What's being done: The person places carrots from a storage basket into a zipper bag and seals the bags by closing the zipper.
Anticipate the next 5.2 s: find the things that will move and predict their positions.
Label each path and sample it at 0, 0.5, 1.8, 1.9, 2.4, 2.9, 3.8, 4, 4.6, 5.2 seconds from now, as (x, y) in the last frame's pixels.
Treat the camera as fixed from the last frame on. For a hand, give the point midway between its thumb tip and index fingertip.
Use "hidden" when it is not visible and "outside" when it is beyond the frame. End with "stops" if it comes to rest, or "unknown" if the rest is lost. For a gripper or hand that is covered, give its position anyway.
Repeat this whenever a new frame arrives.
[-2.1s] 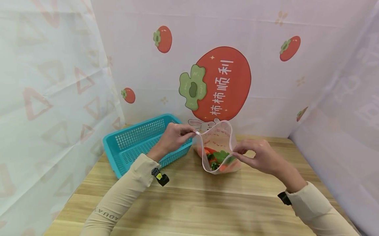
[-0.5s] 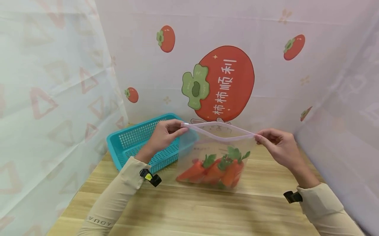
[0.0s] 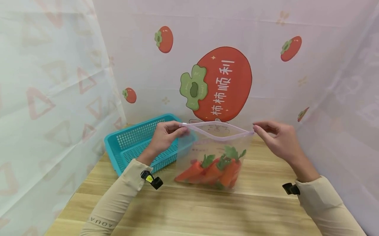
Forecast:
right hand: (255, 129) (212, 125) (182, 127) (182, 128) (182, 128) (184, 129) (185, 129) (186, 129) (193, 130) (191, 130)

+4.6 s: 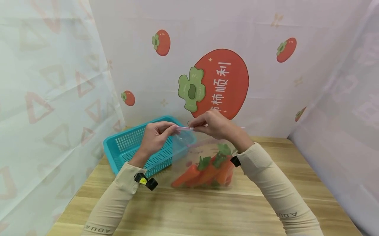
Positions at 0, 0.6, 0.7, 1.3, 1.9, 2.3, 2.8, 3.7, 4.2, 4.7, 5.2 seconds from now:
clear zipper bag of carrots: (204, 159) (203, 158) (203, 158) (201, 158) (199, 157) (198, 157) stops
left hand: (177, 128) (182, 129) (182, 130) (177, 129) (175, 127) (175, 127) (174, 126) (174, 126) (173, 126) (172, 126) (170, 126)
right hand: (190, 131) (189, 131) (190, 131) (201, 130) (205, 131) (206, 132) (212, 131) (217, 132) (223, 133) stops

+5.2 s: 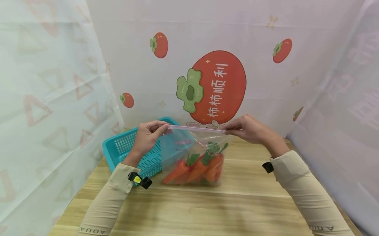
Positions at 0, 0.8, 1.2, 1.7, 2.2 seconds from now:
clear zipper bag of carrots: (194, 156) (195, 157) (200, 155) (212, 168) (214, 180)
left hand: (168, 127) (168, 128) (172, 129) (181, 137) (187, 147)
right hand: (224, 134) (233, 135) (242, 138) (258, 149) (265, 159)

